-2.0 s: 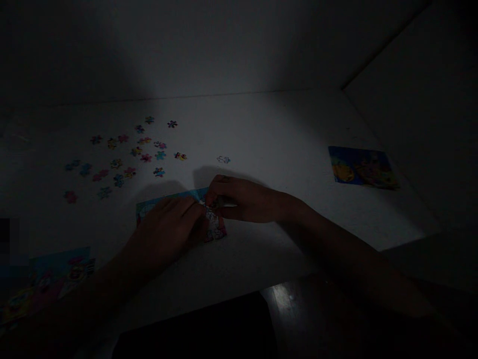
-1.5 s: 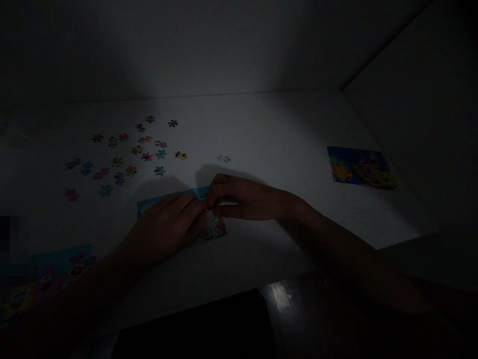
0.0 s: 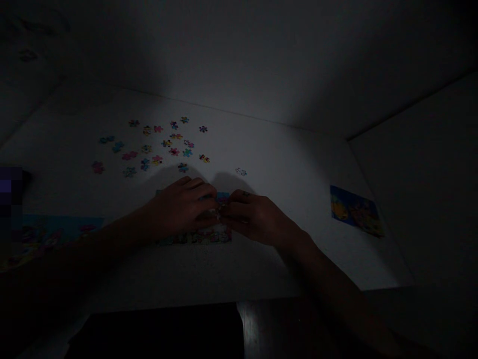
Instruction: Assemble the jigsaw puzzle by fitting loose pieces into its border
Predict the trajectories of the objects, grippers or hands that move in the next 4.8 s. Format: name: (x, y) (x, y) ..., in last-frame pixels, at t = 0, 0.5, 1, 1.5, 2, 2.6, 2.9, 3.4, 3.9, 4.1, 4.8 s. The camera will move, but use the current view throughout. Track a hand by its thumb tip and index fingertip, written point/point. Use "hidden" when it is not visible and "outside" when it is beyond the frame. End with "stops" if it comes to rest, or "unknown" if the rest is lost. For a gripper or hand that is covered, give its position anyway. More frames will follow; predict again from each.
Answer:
small pale blue-white jigsaw piece: (240, 172) (240, 172) (240, 170) (238, 180) (225, 207) (224, 212) (221, 218) (216, 222) stops
left hand: (217, 221)/(214, 210) (215, 218)/(214, 209) (211, 217)/(224, 220) (216, 211)/(225, 212) (220, 213)/(220, 207) (221, 217)/(223, 208) (215, 222)/(219, 223) (206, 236)/(213, 247) (210, 239)/(214, 248) stops
right hand: (224, 223)/(219, 219) (229, 215)/(224, 214) (252, 183)/(247, 174) (241, 183)/(241, 182) (231, 212)/(232, 206) (230, 217)/(222, 205) (227, 227)/(225, 222) (222, 227)/(223, 228) stops

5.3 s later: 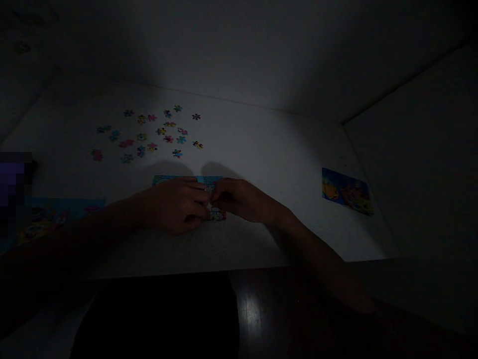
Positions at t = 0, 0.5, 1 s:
left hand: (203, 217)/(205, 223) (199, 225)/(202, 223) (186, 245)/(206, 228)
right hand: (217, 204)/(214, 206) (226, 190)/(217, 191) (211, 228)/(218, 197)

